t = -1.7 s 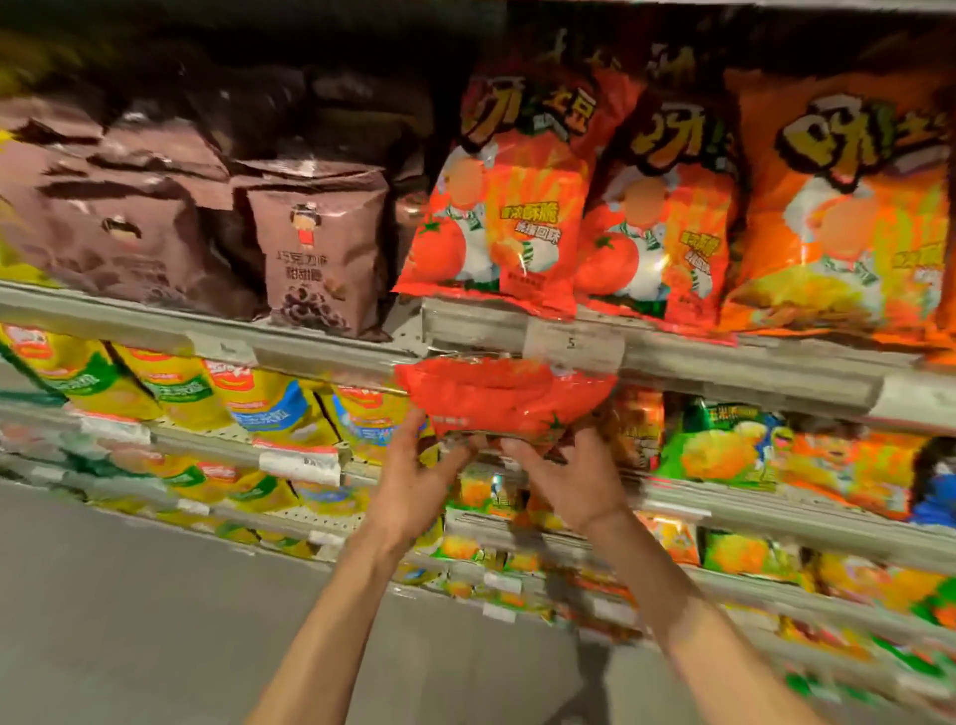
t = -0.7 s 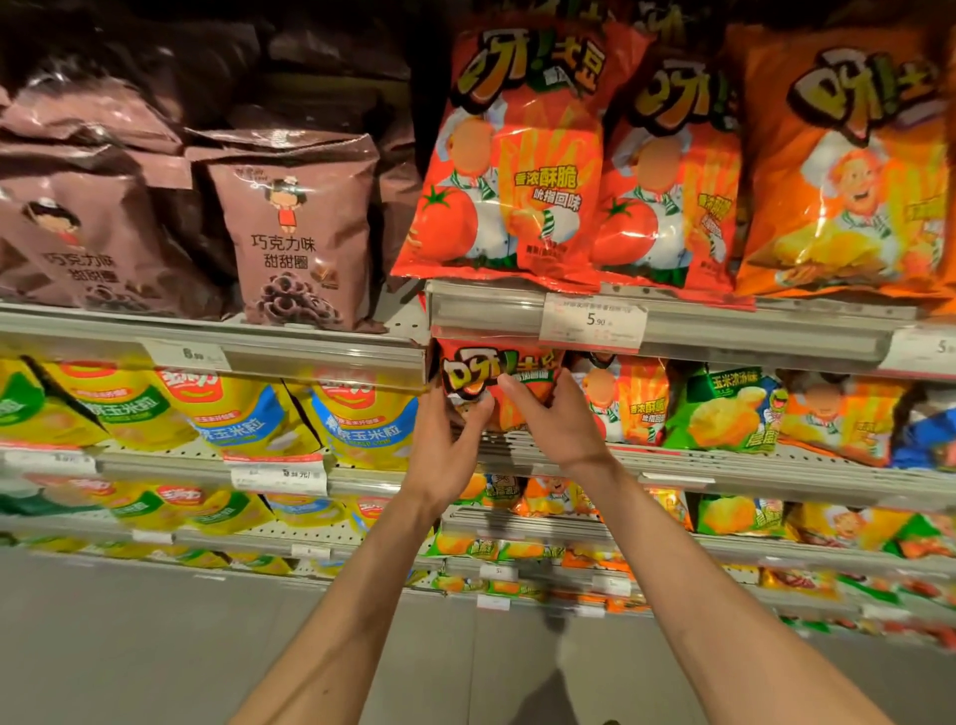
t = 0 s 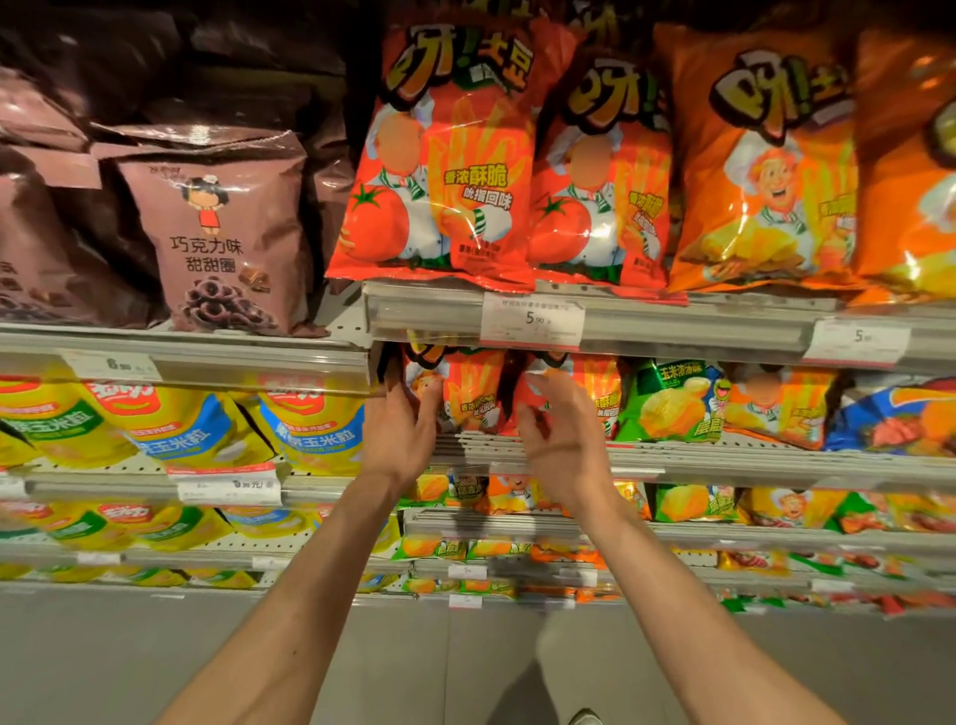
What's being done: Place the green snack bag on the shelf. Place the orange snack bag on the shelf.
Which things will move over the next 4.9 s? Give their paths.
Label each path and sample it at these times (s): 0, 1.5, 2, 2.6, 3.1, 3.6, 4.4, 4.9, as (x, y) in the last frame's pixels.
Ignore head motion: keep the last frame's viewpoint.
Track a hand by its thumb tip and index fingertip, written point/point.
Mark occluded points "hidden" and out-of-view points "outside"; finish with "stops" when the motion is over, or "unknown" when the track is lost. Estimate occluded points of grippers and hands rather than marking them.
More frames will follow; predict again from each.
green and white snack bag: (674, 401) (674, 401) (679, 405) (704, 421) (716, 463) (895, 549) outside outside
left hand: (436, 372)/(415, 380) (631, 436)/(632, 428) (697, 389)/(644, 374) (694, 411)/(673, 412) (706, 480)/(667, 452) (785, 522)/(779, 500) outside outside
right hand: (532, 401)/(532, 381) (831, 471)/(814, 462) (739, 414)/(728, 388) (763, 385)/(740, 367) (757, 472)/(754, 448) (943, 588)/outside outside outside

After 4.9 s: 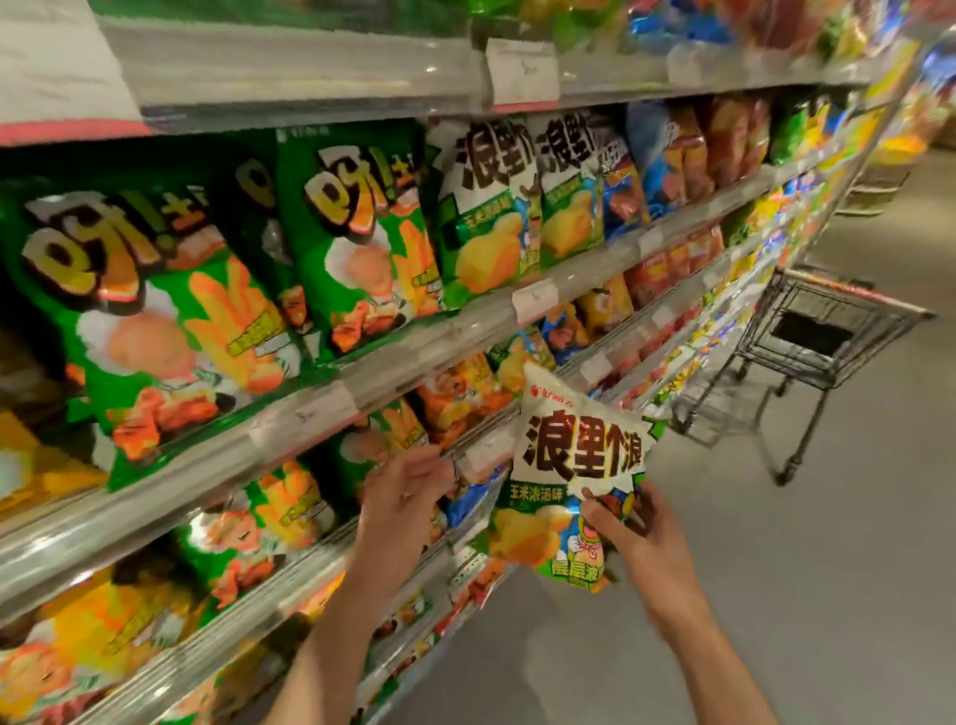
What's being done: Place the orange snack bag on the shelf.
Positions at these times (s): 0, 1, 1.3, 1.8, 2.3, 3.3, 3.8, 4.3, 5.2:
green and white snack bag: (572, 481) (575, 381) (570, 374) (573, 374) (518, 378) (464, 391) (465, 393) (465, 393) hidden
orange snack bag: (462, 393) (472, 387) (469, 391) (484, 387) (448, 432) (443, 433) (448, 436) (440, 494) outside
left hand: (448, 465)/(446, 450) (472, 384)/(440, 387) (470, 370)/(436, 394) (474, 371)/(448, 382) (440, 429)/(419, 434) (424, 441)/(413, 445) (443, 446)/(416, 450) (455, 534)/(433, 530) outside
right hand: (581, 512)/(602, 481) (590, 382)/(587, 373) (580, 363)/(572, 355) (587, 361)/(576, 358) (526, 359)/(521, 359) (477, 382)/(476, 377) (513, 388)/(506, 383) (510, 445)/(510, 445) outside

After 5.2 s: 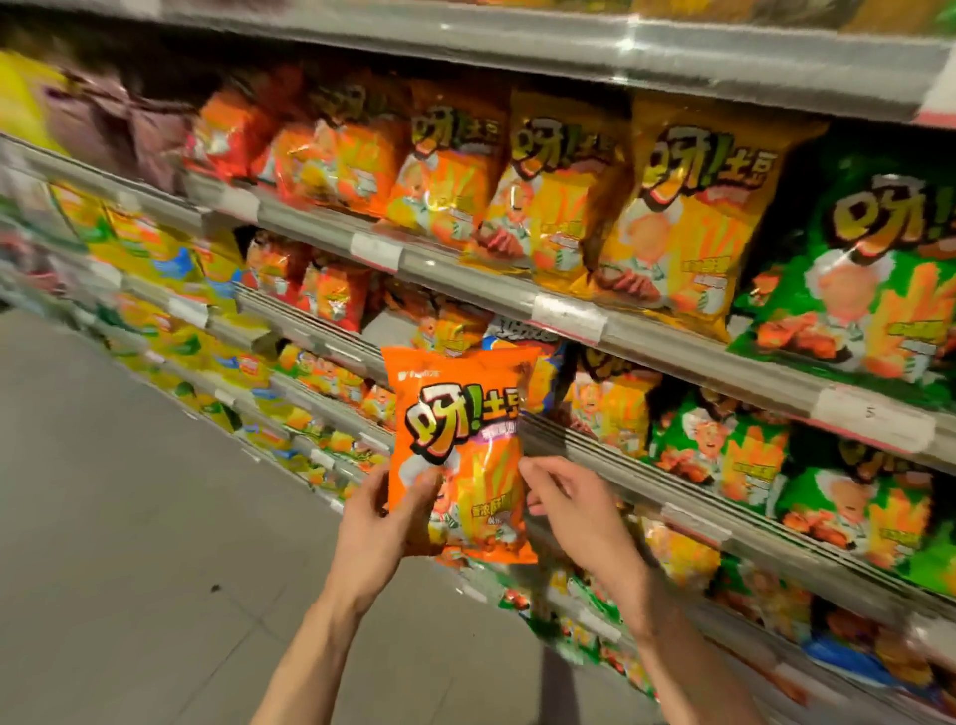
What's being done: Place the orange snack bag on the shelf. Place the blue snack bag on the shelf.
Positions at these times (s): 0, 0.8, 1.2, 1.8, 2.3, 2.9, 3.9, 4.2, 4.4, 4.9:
orange snack bag: (460, 451) (308, 315) (315, 303) (366, 302) (378, 307) (382, 314) stops
blue snack bag: (530, 356) (530, 356) (530, 356) (530, 356) (530, 356) (530, 356) (530, 356) (530, 356) (530, 356) (514, 368)
left hand: (439, 471)/(433, 467) (287, 308)/(286, 310) (291, 302)/(291, 301) (342, 319)/(347, 290) (355, 296)/(357, 301) (334, 303)/(336, 279) (351, 306)/(353, 297) (416, 338)/(422, 328) (465, 343)/(468, 336) (498, 350)/(488, 343)
right hand: (524, 461)/(514, 472) (332, 334)/(340, 324) (311, 314)/(336, 303) (359, 324)/(385, 302) (381, 320)/(405, 314) (378, 304)/(416, 302) (445, 360)/(438, 356) (533, 391)/(519, 404) (551, 386)/(545, 370) (541, 377)/(541, 358)

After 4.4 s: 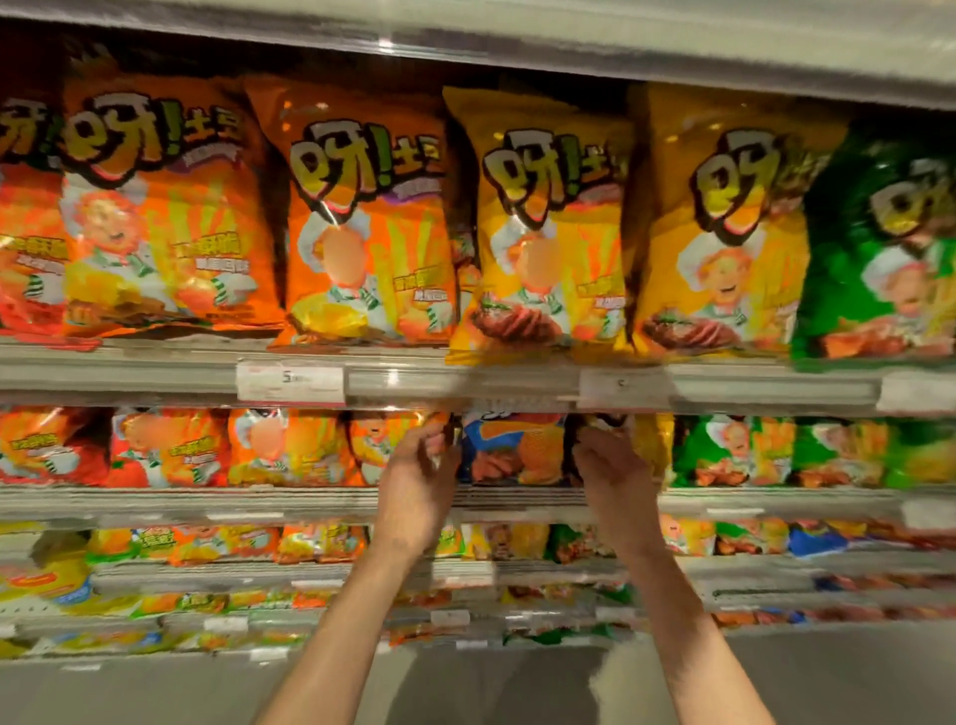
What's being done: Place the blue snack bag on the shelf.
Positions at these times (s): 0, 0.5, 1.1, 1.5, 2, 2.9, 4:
blue snack bag: (512, 448) (518, 446) (531, 476) (529, 501) (645, 595) outside outside
left hand: (451, 444)/(450, 434) (494, 435)/(471, 428) (497, 467)/(485, 448) (456, 503)/(451, 479) (493, 543)/(497, 526) outside outside
right hand: (579, 455)/(570, 442) (560, 448)/(546, 423) (540, 442)/(554, 410) (536, 491)/(555, 460) (651, 603)/(665, 570) outside outside

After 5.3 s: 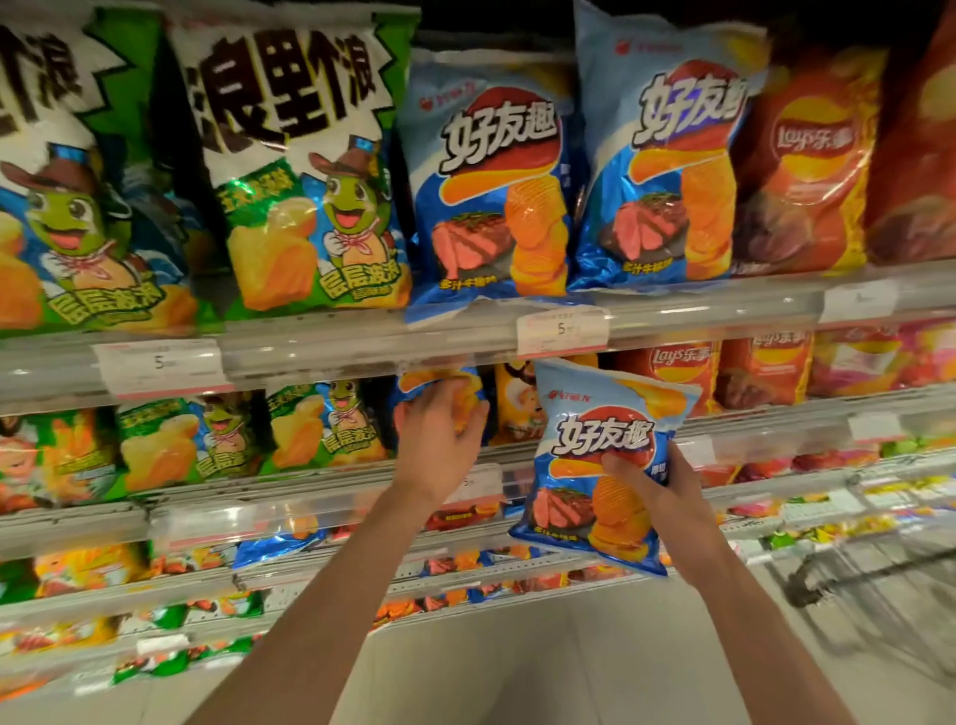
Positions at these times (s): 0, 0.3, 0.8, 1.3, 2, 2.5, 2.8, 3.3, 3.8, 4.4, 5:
blue snack bag: (603, 465) (652, 466) (656, 461) (565, 420) (549, 410) (546, 394) (549, 395) (549, 395) (549, 395) hidden hidden
yellow snack bag: (526, 396) (549, 395) (533, 402) (422, 427) (443, 428) (426, 430) (424, 436) (336, 494) outside outside outside
left hand: (482, 403)/(468, 385) (544, 377)/(507, 372) (517, 371)/(491, 374) (397, 414)/(380, 411) (412, 402)/(400, 403) (397, 411)/(375, 402) (398, 421)/(374, 411) (309, 518)/(278, 489) outside outside outside
right hand: (606, 458)/(621, 430) (655, 458)/(669, 434) (665, 451)/(673, 433) (573, 381)/(585, 373) (546, 411)/(572, 388) (552, 399)/(571, 380) (581, 403)/(596, 389) (444, 496)/(437, 499) (127, 578)/(128, 591) outside outside

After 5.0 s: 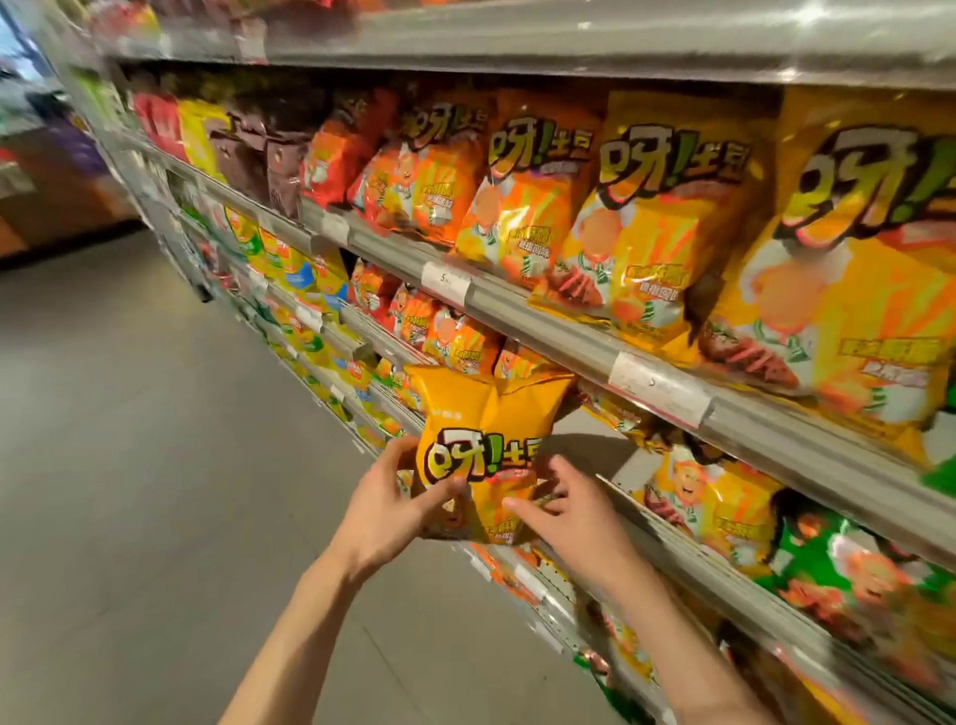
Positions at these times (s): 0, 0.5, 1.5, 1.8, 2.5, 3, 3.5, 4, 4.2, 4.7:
yellow snack bag: (482, 453) (490, 392) (598, 420) (590, 414) stops
orange snack bag: (523, 363) (523, 363) (523, 363) (523, 363) (528, 387) (532, 388) (531, 387) (525, 384) stops
left hand: (464, 480)/(437, 448) (464, 424)/(448, 385) (564, 432)/(552, 416) (585, 395)/(571, 394) (534, 381)/(529, 356) (541, 385)/(527, 349) (528, 388)/(527, 354) (517, 384)/(529, 357) (486, 377)/(496, 357) (399, 398)/(403, 392)
right hand: (507, 499)/(543, 453) (482, 443)/(534, 419) (573, 441)/(620, 433) (589, 422)/(636, 407) (588, 420)/(659, 415) (594, 409)/(646, 419) (584, 427)/(652, 412) (573, 433)/(619, 404) (567, 454)/(591, 444) (502, 462)/(502, 461)

